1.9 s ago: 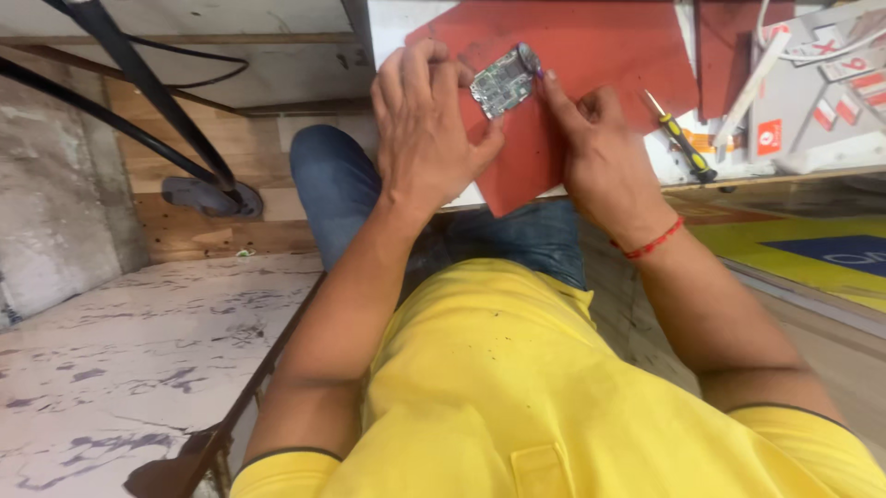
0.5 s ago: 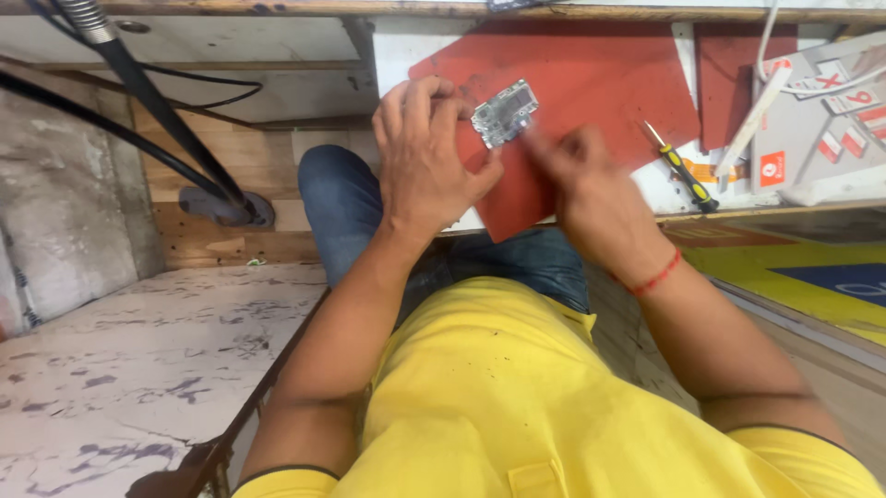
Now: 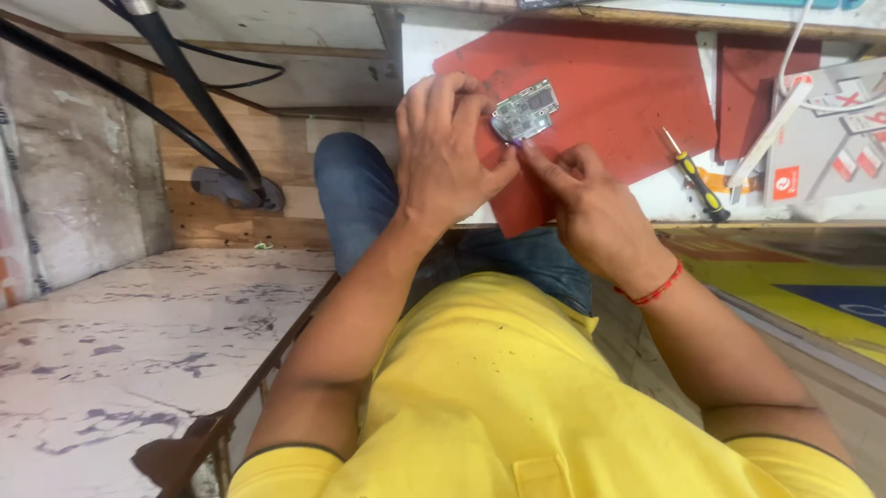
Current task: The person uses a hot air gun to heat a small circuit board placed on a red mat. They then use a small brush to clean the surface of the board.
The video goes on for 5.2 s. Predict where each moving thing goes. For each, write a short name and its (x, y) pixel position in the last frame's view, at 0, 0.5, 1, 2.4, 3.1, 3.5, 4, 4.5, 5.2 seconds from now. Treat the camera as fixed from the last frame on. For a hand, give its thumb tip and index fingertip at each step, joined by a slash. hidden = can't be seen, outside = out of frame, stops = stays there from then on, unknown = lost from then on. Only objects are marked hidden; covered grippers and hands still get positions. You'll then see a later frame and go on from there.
small cleaning brush: (519, 141) (533, 147) (528, 142) (540, 104) (553, 93) (543, 139) (552, 99) (547, 101) (550, 118)
small circuit board: (525, 112) (523, 121) (518, 129) (516, 122) (521, 118) (523, 119) (519, 115) (514, 120) (521, 123)
left hand: (507, 149)/(484, 109) (508, 167)/(482, 122) (500, 165)/(484, 105) (504, 158)/(487, 114) stops
right hand: (577, 189)/(541, 137) (574, 189)/(546, 137) (569, 200)/(535, 145) (574, 173)/(541, 118) (580, 179)/(551, 121) (572, 181)/(547, 128) (575, 184)/(548, 128) (576, 194)/(547, 138) (583, 197)/(551, 137)

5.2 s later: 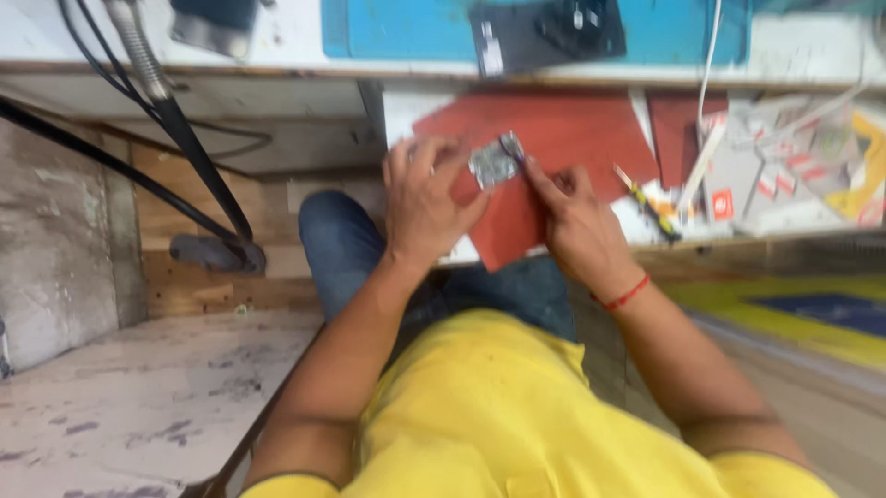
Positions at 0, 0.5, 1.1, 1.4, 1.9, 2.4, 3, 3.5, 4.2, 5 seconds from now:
small cleaning brush: (519, 156) (501, 178) (510, 144) (508, 157) (504, 199) (499, 193) (515, 171) (519, 140) (512, 135) (519, 184)
small circuit board: (494, 162) (491, 160) (491, 161) (487, 162) (495, 180) (486, 187) (492, 180) (493, 164) (490, 154) (503, 165)
left hand: (487, 193)/(469, 155) (487, 193)/(467, 152) (484, 192)/(460, 158) (484, 194)/(460, 158) (499, 216)/(456, 152) (477, 215)/(451, 180) (484, 210)/(460, 176) (494, 201)/(461, 152) (488, 187)/(467, 148) (489, 193)/(468, 155)
right hand: (555, 223)/(522, 172) (542, 215)/(507, 167) (540, 202)/(513, 158) (543, 213)/(508, 175) (534, 240)/(514, 194) (539, 232)/(503, 184) (547, 230)/(513, 187) (552, 203)/(527, 159) (547, 198)/(516, 154) (559, 221)/(526, 168)

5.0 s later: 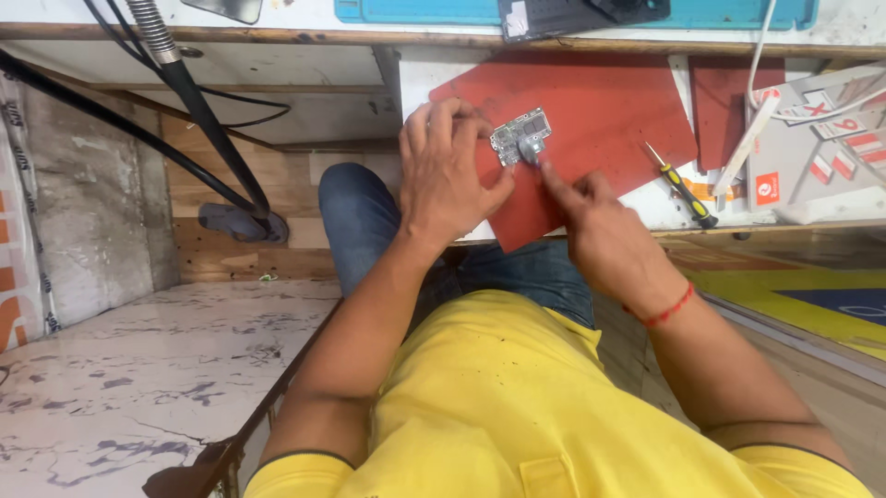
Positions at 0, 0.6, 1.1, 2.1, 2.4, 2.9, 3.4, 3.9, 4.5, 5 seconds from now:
small cleaning brush: (537, 159) (517, 154) (510, 149) (535, 132) (540, 116) (525, 136) (516, 143) (534, 116) (525, 146) (510, 129)
small circuit board: (521, 137) (515, 132) (520, 125) (513, 140) (514, 120) (516, 124) (521, 122) (515, 121) (497, 136) (501, 131)
right hand: (579, 200)/(545, 142) (569, 192)/(535, 136) (562, 191)/(527, 142) (575, 174)/(536, 126) (575, 178)/(541, 129) (576, 172)/(543, 125) (566, 185)/(528, 134) (569, 175)/(530, 128) (566, 199)/(541, 138) (554, 200)/(525, 157)

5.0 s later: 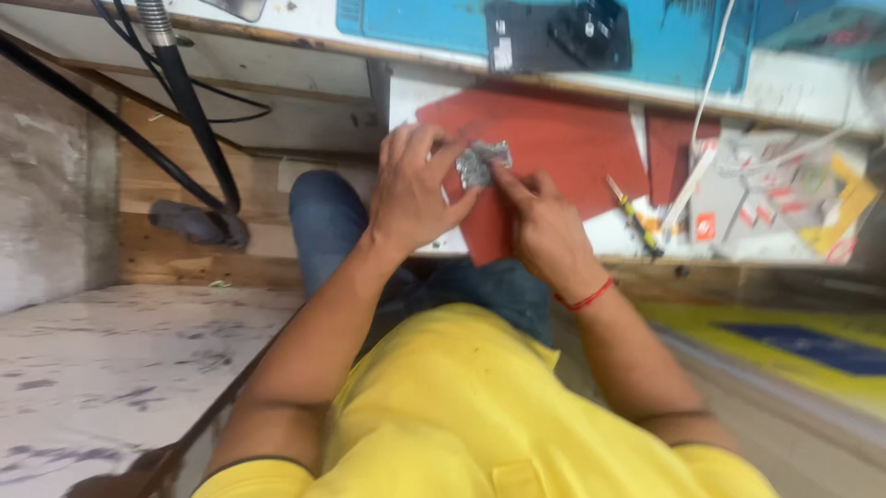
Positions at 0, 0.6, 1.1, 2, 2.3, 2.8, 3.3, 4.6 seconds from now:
small cleaning brush: (491, 163) (505, 172) (508, 171) (510, 169) (506, 155) (508, 188) (500, 187) (518, 153)
small circuit board: (483, 165) (483, 176) (482, 182) (491, 163) (483, 169) (489, 177) (488, 174) (496, 173)
left hand: (477, 210)/(468, 164) (474, 199)/(460, 160) (473, 200)/(454, 164) (475, 198)/(456, 173) (477, 207)/(459, 164) (477, 206)/(457, 169) (475, 202)/(453, 165) outside
right hand: (526, 232)/(503, 190) (532, 220)/(508, 171) (535, 222)/(508, 178) (536, 216)/(507, 170) (540, 217)/(509, 172) (539, 218)/(508, 170) (541, 223)/(512, 178) (547, 204)/(521, 160)

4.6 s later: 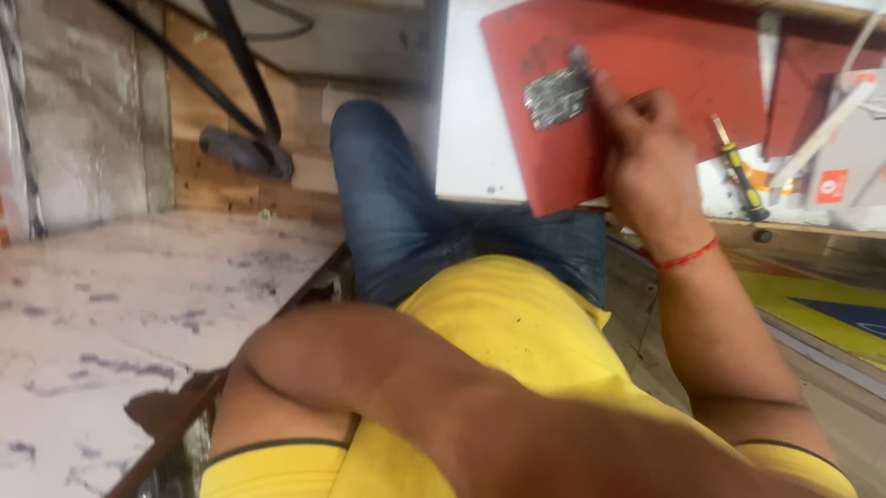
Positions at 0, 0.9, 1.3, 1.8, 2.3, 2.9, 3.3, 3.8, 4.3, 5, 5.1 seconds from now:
small cleaning brush: (588, 72) (565, 81) (542, 117) (550, 103) (566, 79) (539, 120) (554, 94) (551, 101) (550, 95) (548, 98) (590, 42)
small circuit board: (558, 98) (550, 76) (548, 84) (542, 87) (545, 88) (547, 87) (544, 84) (547, 85) (546, 84) (546, 88) (550, 80)
left hand: outside (533, 130)/(518, 61) (524, 124)/(511, 61) (527, 125)/(511, 77) (529, 124)/(507, 90) (519, 128)/(507, 64) (526, 123)/(505, 66) (529, 124)/(509, 72) stops
right hand: (617, 137)/(591, 81) (603, 144)/(573, 90) (588, 168)/(541, 105) (600, 157)/(563, 104) (604, 147)/(573, 90) (582, 172)/(541, 108) (598, 151)/(562, 95) (597, 151)/(564, 92) (596, 157)/(564, 90) (594, 146)/(559, 84) (607, 115)/(595, 57)

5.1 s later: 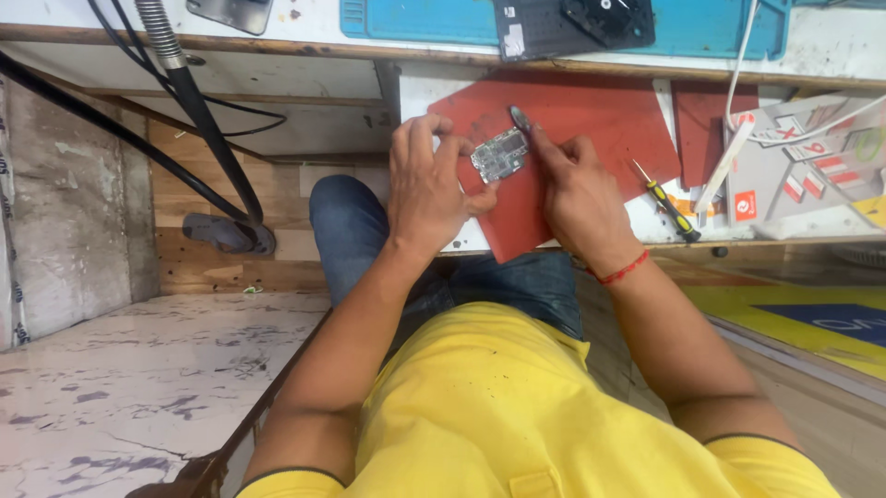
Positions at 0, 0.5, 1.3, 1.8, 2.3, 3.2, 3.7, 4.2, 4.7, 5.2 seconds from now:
small cleaning brush: (526, 126) (515, 137) (490, 179) (490, 184) (488, 177) (485, 176) (497, 171) (509, 180) (509, 159) (494, 162)
right hand: (549, 180)/(532, 137) (560, 198)/(531, 149) (535, 210)/(494, 170) (541, 210)/(494, 166) (540, 213)/(495, 171) (531, 212)/(491, 169) (544, 210)/(506, 165) (538, 212)/(510, 161) (548, 208)/(517, 163) (544, 213)/(506, 169)

